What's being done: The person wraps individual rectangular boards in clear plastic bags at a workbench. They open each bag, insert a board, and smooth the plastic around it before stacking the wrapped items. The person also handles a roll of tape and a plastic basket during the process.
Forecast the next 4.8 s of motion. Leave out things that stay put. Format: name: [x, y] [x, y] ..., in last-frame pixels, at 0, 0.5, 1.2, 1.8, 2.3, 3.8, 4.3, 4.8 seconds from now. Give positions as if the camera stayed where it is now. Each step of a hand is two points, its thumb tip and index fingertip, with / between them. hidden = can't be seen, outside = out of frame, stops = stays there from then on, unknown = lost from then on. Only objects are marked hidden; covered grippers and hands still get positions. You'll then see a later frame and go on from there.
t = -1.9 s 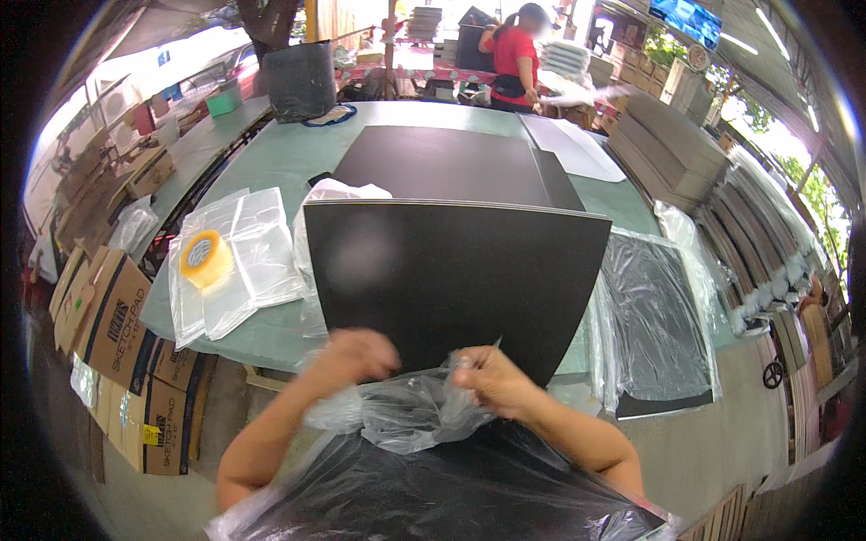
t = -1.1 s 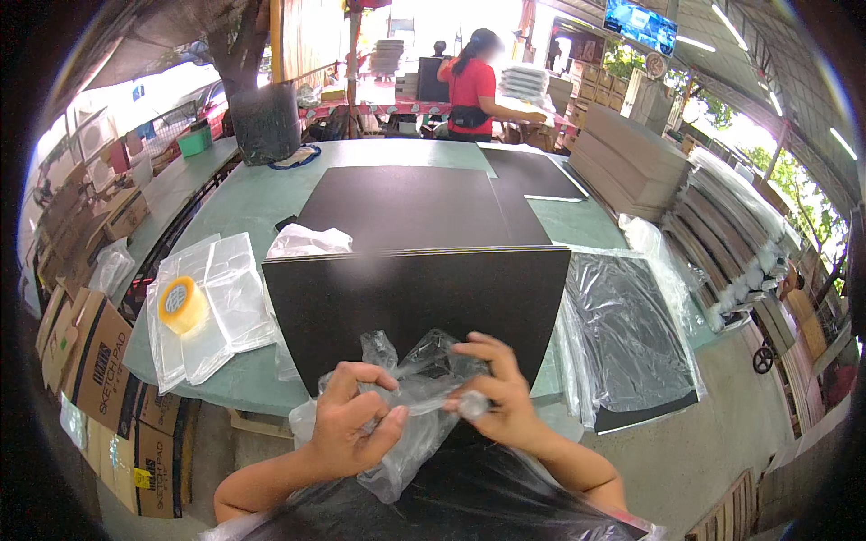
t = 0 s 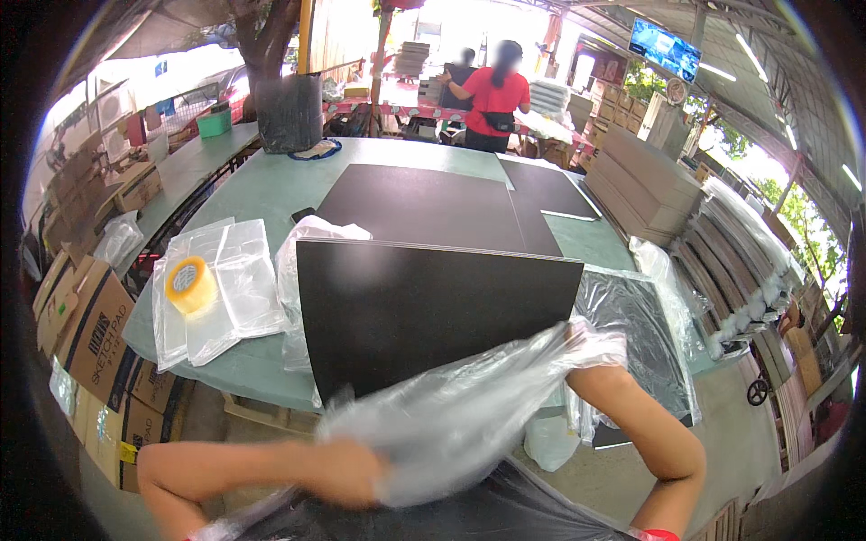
black and white board: [430, 325] [430, 325] [430, 325] [445, 372] [434, 389] [417, 497] [426, 514] [426, 514]
clear plastic bag: [460, 413] [424, 400] [488, 398] [419, 321] [435, 397] [416, 493] [420, 512] [420, 512]
clear plastic bag: hidden hidden [353, 405] [364, 410] [347, 438] [288, 437] [421, 424] [422, 419]
left hand: [374, 497]/[369, 483] [312, 381]/[319, 362] [346, 501]/[350, 484] [282, 299]/[297, 257] [253, 360]/[277, 337] [366, 454]/[369, 445] [322, 454]/[319, 441] [408, 432]/[406, 404]
right hand: [566, 356]/[561, 341] [514, 482]/[509, 478] [629, 278]/[639, 272] [614, 320]/[606, 281] [624, 381]/[629, 374] [463, 471]/[466, 459] [472, 393]/[463, 398] [431, 450]/[416, 432]

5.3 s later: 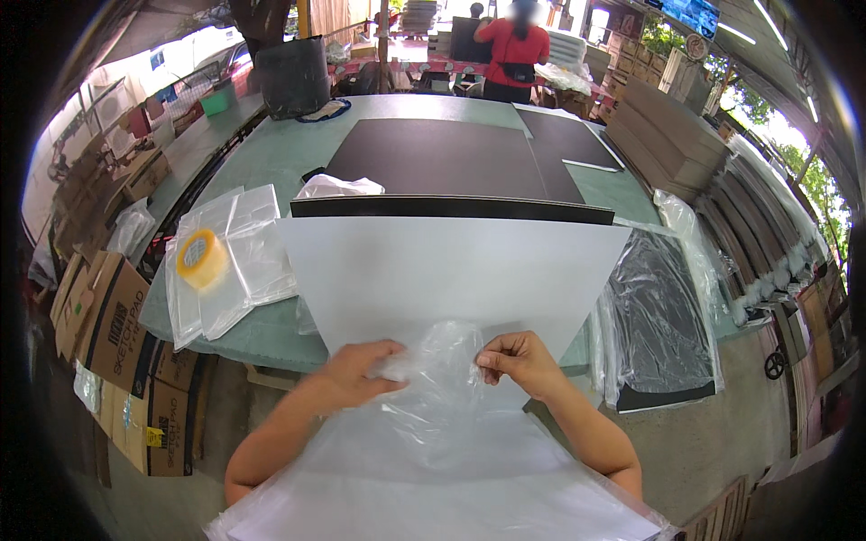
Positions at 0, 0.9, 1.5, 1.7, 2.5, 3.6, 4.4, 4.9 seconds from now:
black and white board: [449, 298] [449, 298] [449, 298] [449, 298] [449, 298] [449, 298] [445, 420] [410, 474]
clear plastic bag: [436, 385] [430, 364] [452, 431] [449, 425] [488, 362] [402, 301] [445, 420] [410, 482]
left hand: [401, 379]/[399, 361] [427, 444]/[434, 427] [419, 392]/[421, 401] [416, 515]/[415, 510] [352, 411]/[354, 393] [224, 264]/[221, 243] [349, 411]/[356, 408] [399, 492]/[427, 482]
right hand: [482, 361]/[481, 364] [557, 363]/[550, 347] [535, 482]/[493, 491] [495, 429]/[489, 404] [580, 366]/[566, 341] [597, 339]/[589, 300] [540, 396]/[534, 397] [536, 455]/[517, 448]

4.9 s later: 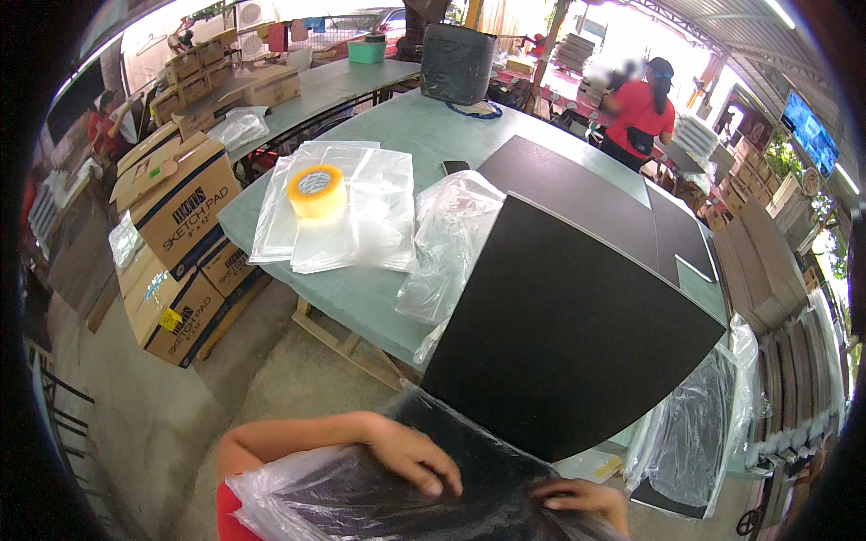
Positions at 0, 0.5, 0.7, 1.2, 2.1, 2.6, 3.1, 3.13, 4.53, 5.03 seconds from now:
black and white board: [440, 480] [459, 493] stops
black and white board: [555, 331] [579, 346] [576, 328] stops
clear plastic bag: [433, 487] [451, 488] stops
clear plastic bag: [447, 243] [447, 243] [464, 240] [468, 253] [645, 377] [630, 391] [575, 402] [570, 390] [547, 393] [567, 415]
left hand: [434, 495]/[457, 494] [469, 275]/[467, 263] [491, 276]/[483, 269] [492, 342]/[478, 335] [505, 371]/[464, 373] [469, 289]/[467, 310] [526, 366]/[527, 340] [519, 348]/[517, 332] [460, 402]/[474, 385] [327, 308]/[319, 285]
right hand: [553, 507]/[535, 495] [590, 454]/[596, 449] [587, 471]/[589, 470] [545, 438]/[573, 375] [586, 418]/[570, 370] [607, 397]/[586, 386] [521, 415]/[522, 403] [521, 426]/[521, 412] [638, 386]/[633, 389] [630, 411]/[628, 406]

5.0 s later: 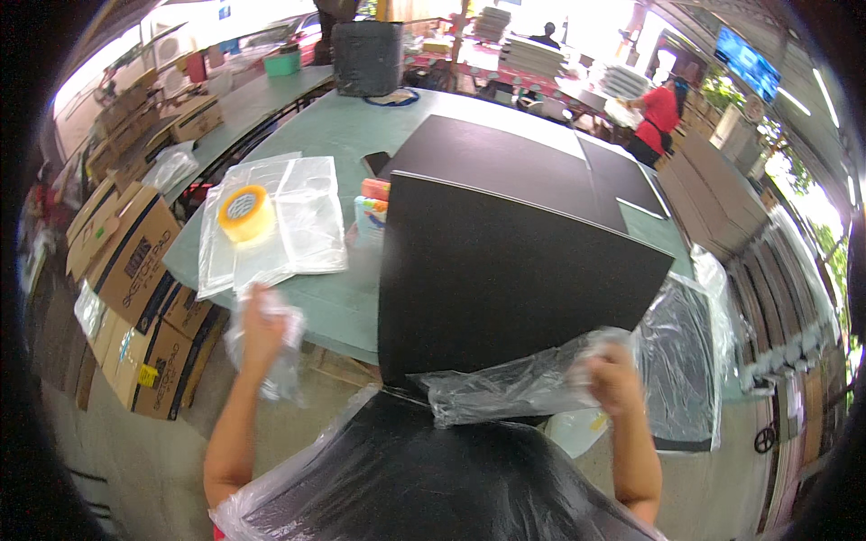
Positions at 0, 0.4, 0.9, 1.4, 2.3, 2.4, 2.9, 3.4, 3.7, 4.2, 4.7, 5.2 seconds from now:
black and white board: [507, 291] [507, 291] [507, 291] [507, 291] [507, 291] [507, 291] [507, 291] [517, 346] [545, 339] [463, 438] [442, 480] [463, 493]
clear plastic bag: [514, 385] [651, 353] [661, 377] [614, 437] [643, 355] [611, 361] [576, 284] [631, 329] [715, 333] [474, 443] [444, 482] [465, 496]
clear plastic bag: [271, 345] [337, 350] [369, 331] [413, 340] [315, 296] [313, 286] [319, 344] [308, 350] [326, 344] [321, 371] [318, 387] [316, 396]
left hand: [273, 326]/[261, 306] [409, 349]/[403, 346] [495, 416]/[505, 402] [419, 424]/[424, 424] [369, 360]/[368, 339] [345, 352]/[343, 342] [316, 224]/[325, 183] [349, 278]/[368, 239] [330, 280]/[335, 259] [376, 396]/[375, 387] [384, 407]/[377, 394] [356, 389]/[352, 371]
right hand: [594, 366]/[591, 361] [568, 343]/[558, 374] [545, 406]/[548, 378] [560, 469]/[539, 473] [604, 409]/[607, 391] [591, 429]/[594, 413] [662, 326]/[661, 285] [695, 342]/[699, 312] [707, 374]/[712, 360] [544, 427]/[540, 422] [530, 435]/[537, 431] [560, 435]/[558, 435]

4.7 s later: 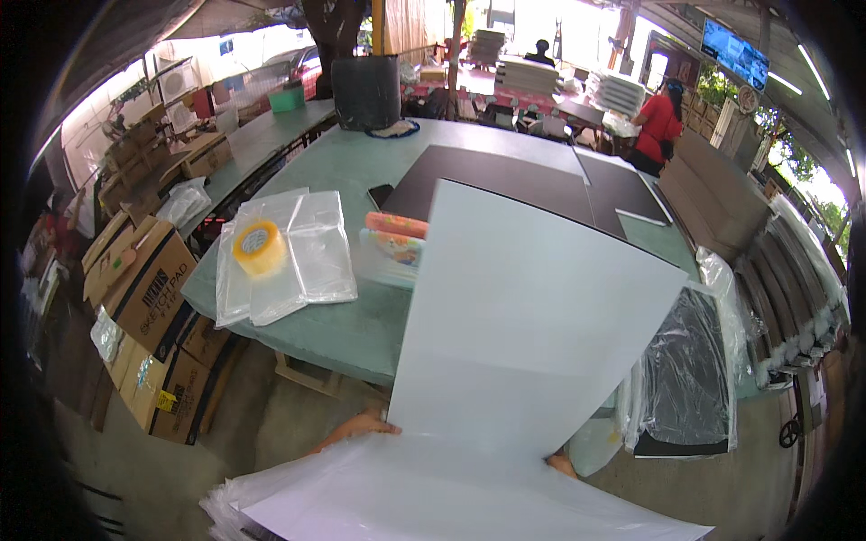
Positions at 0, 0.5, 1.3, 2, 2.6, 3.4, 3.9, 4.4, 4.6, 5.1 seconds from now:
clear plastic bag: [330, 408] [328, 419] [422, 379] [469, 396] [504, 390] [490, 393] [535, 392] [538, 395] [473, 427] [513, 409]
clear plastic bag: hidden hidden hidden hidden [344, 365] [385, 362] [366, 351] [349, 350] [423, 359] [384, 334]
left hand: [397, 427]/[390, 416] [367, 408]/[363, 392] [504, 399]/[510, 355] [441, 355]/[439, 331] [318, 323]/[320, 321] [450, 394]/[441, 389] [494, 424]/[490, 408] [418, 411]/[402, 411] [391, 428]/[393, 436] [411, 400]/[416, 384]
right hand: [544, 449]/[550, 445] [569, 446]/[569, 446] [450, 415]/[446, 402] [515, 393]/[512, 388] [577, 385]/[564, 388] [548, 378]/[543, 393] [530, 394]/[535, 361] [532, 485]/[511, 489] [550, 457]/[539, 456] [585, 425]/[591, 420]

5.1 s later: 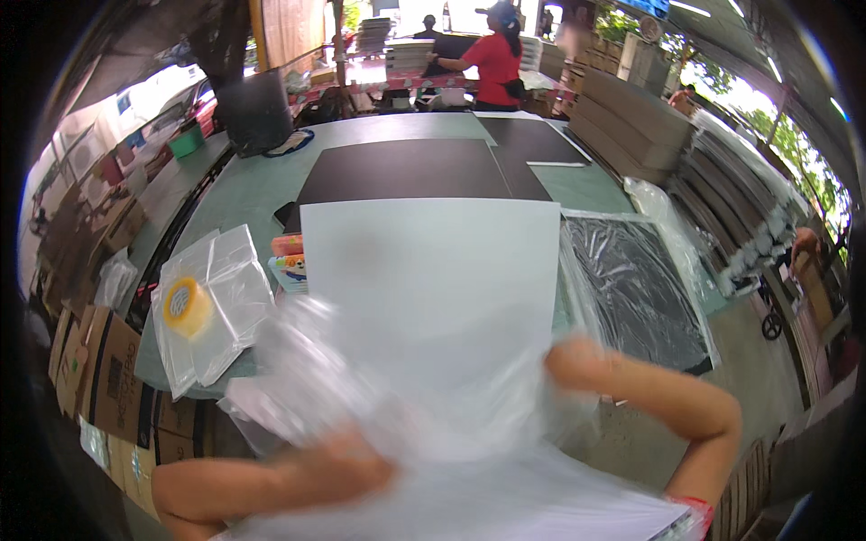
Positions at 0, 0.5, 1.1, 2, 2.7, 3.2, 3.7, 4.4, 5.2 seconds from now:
black and white board: [433, 311] [433, 311] [421, 320] [413, 490] [447, 504] [441, 509] [445, 497] stops
clear plastic bag: [453, 413] [423, 382] [406, 225] [429, 514] [447, 504] [448, 518] [442, 501] stops
clear plastic bag: [304, 372] [264, 391] [265, 375] [272, 472] [308, 451] [325, 441] [393, 399] [414, 408] [421, 413]
left hand: [354, 428]/[354, 410] [317, 440]/[305, 429] [273, 249]/[296, 207] [229, 534]/[245, 528] [359, 436]/[355, 435] [396, 499]/[414, 485] [405, 379]/[399, 333] [395, 377]/[380, 373] [329, 370]/[332, 369]
right hand: [548, 393]/[554, 385] [542, 348]/[545, 332] [576, 239]/[561, 200] [615, 417]/[602, 420] [529, 420]/[529, 420] [521, 488]/[496, 484] [424, 393]/[413, 377] [444, 382]/[447, 387] [468, 363]/[467, 371]

